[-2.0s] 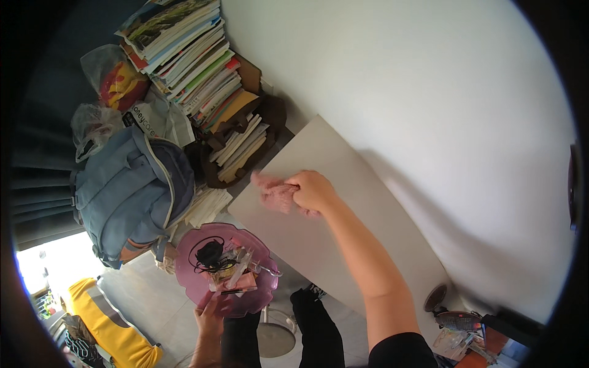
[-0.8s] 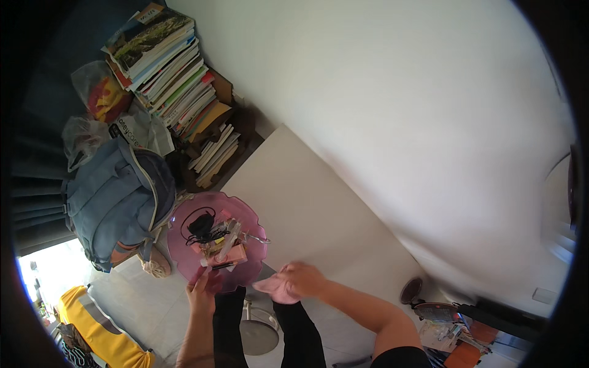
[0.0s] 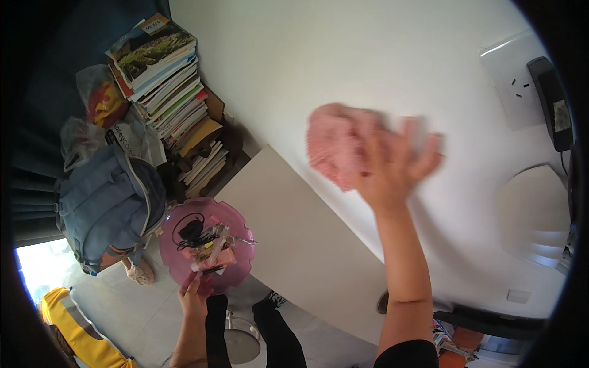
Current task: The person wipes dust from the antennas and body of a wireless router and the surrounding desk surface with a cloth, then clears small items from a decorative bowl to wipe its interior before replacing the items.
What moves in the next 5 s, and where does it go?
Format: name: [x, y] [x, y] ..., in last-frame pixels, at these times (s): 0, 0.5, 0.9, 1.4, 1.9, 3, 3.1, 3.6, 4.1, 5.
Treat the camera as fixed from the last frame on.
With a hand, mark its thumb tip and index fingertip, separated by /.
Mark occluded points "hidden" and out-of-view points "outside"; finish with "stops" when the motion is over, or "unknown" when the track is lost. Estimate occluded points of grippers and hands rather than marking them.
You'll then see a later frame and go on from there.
pink cloth: [342, 145] [379, 63] [346, 187] [385, 284] [336, 285] [296, 284] [267, 279] [194, 268] [227, 300] [261, 299]
translucent pink scalloped bowl: [208, 245] [214, 244] [222, 236] [231, 222] [235, 214] [237, 214] [237, 214] [237, 214] [236, 213] [268, 256]
black charger with cable: [190, 231] [190, 231] [190, 231] [190, 231] [190, 231] [190, 231] [190, 231] [190, 231] [190, 231] [260, 266]
left hand: [195, 279]/[195, 271] [201, 273]/[201, 267] [205, 262]/[206, 256] [209, 236]/[211, 229] [209, 223]/[211, 218] [202, 284]/[208, 284] [200, 286]/[207, 286] [166, 277]/[174, 277] [208, 236]/[211, 234] [234, 258]/[238, 253]
right hand: [368, 150]/[373, 133] [379, 98]/[377, 85] [362, 207]/[361, 198] [391, 308]/[394, 309] [341, 288]/[341, 283] [282, 298]/[285, 293] [257, 295]/[258, 290] [179, 266]/[176, 255] [231, 304]/[229, 299] [267, 261]/[265, 231]

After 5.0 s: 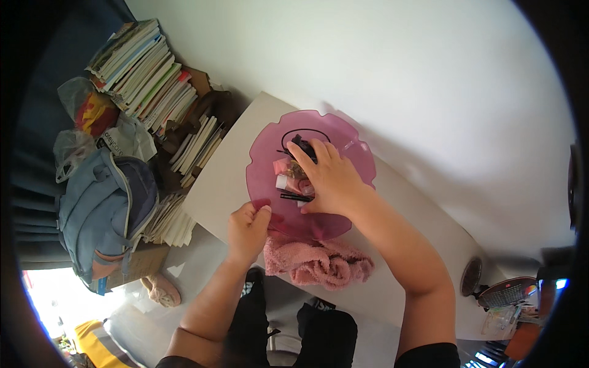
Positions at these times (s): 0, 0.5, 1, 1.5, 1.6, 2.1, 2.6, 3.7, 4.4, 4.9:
translucent pink scalloped bowl: [310, 175] [325, 179] [341, 195] [322, 195] [323, 199] [326, 195] [330, 195] [336, 199] stops
black charger with cable: [303, 149] [306, 144] [329, 163] [420, 211] [404, 216] [397, 215] [405, 219] stops
pink cream tube with white cap: [292, 184] [306, 175] [352, 185] [431, 228] [414, 232] [385, 235] [381, 257] stops
clear plastic tube: hidden hidden hidden [423, 262] hidden hidden hidden [385, 283] stops
thin black pen: [294, 197] hidden hidden hidden hidden [378, 236] hidden [378, 252] stops
dark red rectangular stick: hidden hidden hidden [406, 249] [393, 255] [388, 260] hidden [394, 248] stops
left hand: [265, 207]/[270, 203] [275, 200]/[284, 202] [295, 215]/[304, 219] [278, 222]/[284, 225] [279, 225]/[285, 228] [280, 224]/[287, 225] [287, 223]/[294, 223] [294, 216]/[298, 224] [335, 299]/[333, 290] [322, 277]/[323, 271]
right hand: [313, 198]/[294, 144] [317, 178]/[305, 155] [353, 189]/[347, 159] [417, 229]/[425, 209] [404, 235]/[413, 216] [384, 236]/[402, 207] [365, 191]/[360, 182] [400, 258]/[405, 245] [380, 222]/[380, 218] [386, 236]/[389, 230]

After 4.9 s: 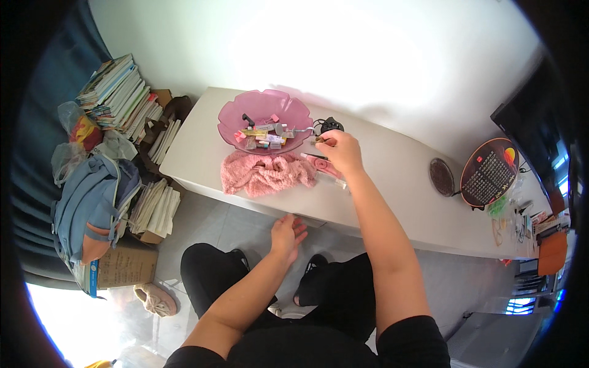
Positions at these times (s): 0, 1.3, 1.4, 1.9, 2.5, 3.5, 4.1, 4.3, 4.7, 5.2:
white cabinet drawer: [248, 205] [247, 208] [242, 219] [229, 240] [229, 240] [229, 240] hidden hidden hidden hidden
small white and purple box: [273, 139] [273, 139] [273, 139] [273, 139] [273, 139] [273, 139] hidden hidden hidden [350, 94]
small ointment tube: hidden hidden hidden hidden hidden hidden hidden hidden [273, 134] [337, 88]
metal keys on ring: [294, 132] [294, 132] [294, 132] [294, 132] [294, 132] [294, 132] hidden hidden hidden [348, 132]
left hand: [287, 213]/[289, 214] [232, 211]/[252, 210] [226, 220]/[247, 212] [192, 236]/[189, 229] [224, 250]/[214, 233] [220, 187]/[209, 176] [245, 148]/[246, 141] [246, 149]/[246, 140] [247, 148]/[249, 145] [248, 149]/[251, 144]
right hand: [319, 145]/[322, 142] [282, 233]/[285, 235] [279, 243]/[282, 245] [271, 251]/[265, 247] [290, 234]/[284, 227] [277, 217]/[272, 209] [274, 147]/[264, 119] [276, 138]/[271, 123] [287, 141]/[286, 131] [334, 99]/[335, 100]

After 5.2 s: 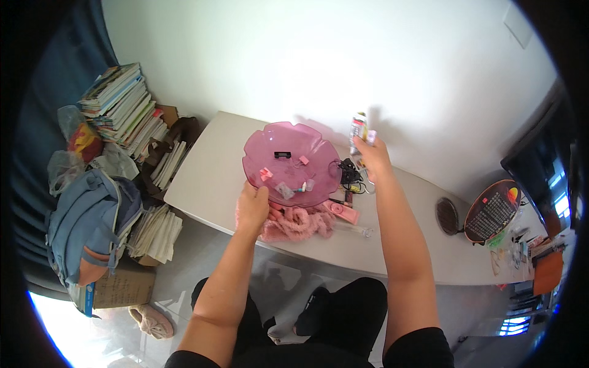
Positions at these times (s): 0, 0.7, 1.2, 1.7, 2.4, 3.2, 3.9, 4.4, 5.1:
pink cloth: [294, 223] [294, 223] [294, 223] [294, 223] [294, 223] [294, 223] [264, 215] [315, 172] [225, 271]
translucent pink scalloped bowl: [292, 165] [292, 164] [290, 164] [292, 156] [287, 155] [288, 148] [253, 130] [270, 206] [267, 231]
small white and purple box: [371, 137] [371, 173] [375, 187] stops
small ointment tube: [357, 129] [366, 164] [363, 169] stops
metal keys on ring: [364, 173] [364, 197] hidden hidden hidden hidden hidden hidden hidden
small black clip: [283, 155] [283, 155] [283, 155] [305, 166] hidden hidden hidden hidden hidden
small pink clip: [266, 174] [266, 174] [266, 174] [266, 174] [325, 176] [332, 178] [337, 180] stops
left hand: [263, 188]/[265, 182] [263, 186]/[265, 181] [263, 188]/[264, 180] [265, 182]/[256, 166] [265, 182]/[256, 174] [263, 181]/[248, 172] [225, 180]/[222, 164] [237, 255]/[224, 228] [229, 276]/[218, 249]
right hand: [353, 139]/[353, 140] [362, 175]/[366, 179] [311, 170]/[308, 150] [303, 173]/[306, 161] [324, 181]/[326, 171] [311, 171]/[311, 168] [277, 226]/[275, 213] [320, 168]/[322, 162] [227, 246]/[220, 235]

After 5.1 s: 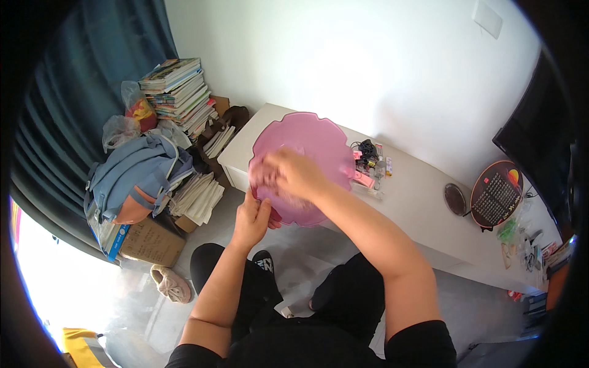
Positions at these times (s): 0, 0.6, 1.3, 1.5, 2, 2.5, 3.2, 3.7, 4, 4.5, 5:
pink cloth: [271, 177] [304, 186] [293, 171] [298, 236] [338, 215] [405, 180] [402, 166] stops
translucent pink scalloped bowl: [302, 167] [286, 164] [274, 156] [279, 162] [272, 153] [299, 149] [305, 152] stops
pink cream tube with white cap: [364, 178] [364, 178] [364, 178] [364, 178] [364, 178] [364, 178] [353, 169] [353, 170] [356, 169] [313, 146] [320, 147]
clear plastic tube: [370, 192] [370, 192] [370, 192] [370, 192] [370, 192] [370, 192] [352, 180] [348, 179] [342, 173] [329, 160] [314, 145]
left hand: [268, 200]/[263, 182] [253, 195]/[244, 179] [242, 188]/[233, 172] [242, 192]/[233, 173] [242, 184]/[235, 166] [279, 171]/[278, 169] [293, 170]/[282, 171] [345, 196]/[342, 196] [347, 193]/[344, 191] [306, 164]/[297, 157] [308, 162]/[303, 156]
right hand: [272, 174]/[268, 166] [305, 174]/[303, 171] [306, 174]/[298, 171] [289, 210]/[281, 207] [320, 205]/[315, 202] [398, 192]/[401, 182] [354, 191]/[364, 183] [349, 192]/[365, 183] [355, 190]/[364, 189] [309, 164]/[319, 165] [370, 153]/[378, 145]

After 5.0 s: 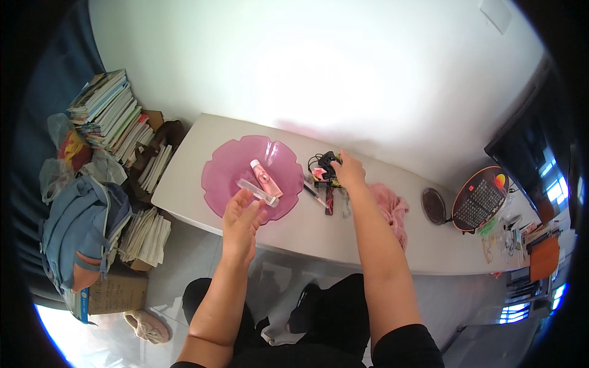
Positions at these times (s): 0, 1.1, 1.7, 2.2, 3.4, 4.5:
black charger with cable: [327, 163] [242, 165] [248, 169] stops
thin black pen: [314, 193] hidden [288, 203] [290, 206] [238, 195] [238, 195]
small white and purple box: [357, 181] [357, 181] [354, 178] [350, 188] [276, 185] [276, 185]
small ointment tube: [343, 165] [343, 165] [343, 165] [343, 165] [331, 165] [274, 176]
metal keys on ring: [348, 195] [348, 195] [348, 195] [343, 190] [270, 192] [270, 192]
left hand: [255, 202]/[249, 189] [251, 202]/[252, 195] [302, 229]/[299, 222] [301, 226]/[294, 209] [276, 210]/[270, 202] [287, 218]/[283, 208]
right hand: [333, 163]/[342, 151] [240, 168]/[256, 163] [351, 184]/[359, 184] [345, 197]/[356, 192] [335, 174]/[344, 163] [311, 198]/[320, 167]

